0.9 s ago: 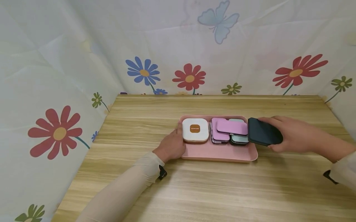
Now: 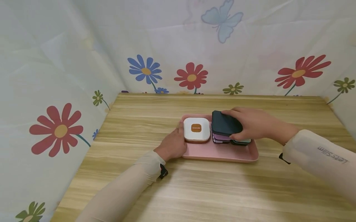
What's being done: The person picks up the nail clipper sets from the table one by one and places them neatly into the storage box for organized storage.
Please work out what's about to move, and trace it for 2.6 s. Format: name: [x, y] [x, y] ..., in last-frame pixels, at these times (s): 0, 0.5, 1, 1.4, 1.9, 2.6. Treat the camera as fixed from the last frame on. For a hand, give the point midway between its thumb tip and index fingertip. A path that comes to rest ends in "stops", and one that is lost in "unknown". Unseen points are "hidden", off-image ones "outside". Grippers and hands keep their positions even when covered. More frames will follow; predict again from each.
dark green nail clipper case: [227, 124] [211, 121] [198, 123] [196, 125] stops
right hand: [227, 125] [212, 122] [200, 124] [198, 126] stops

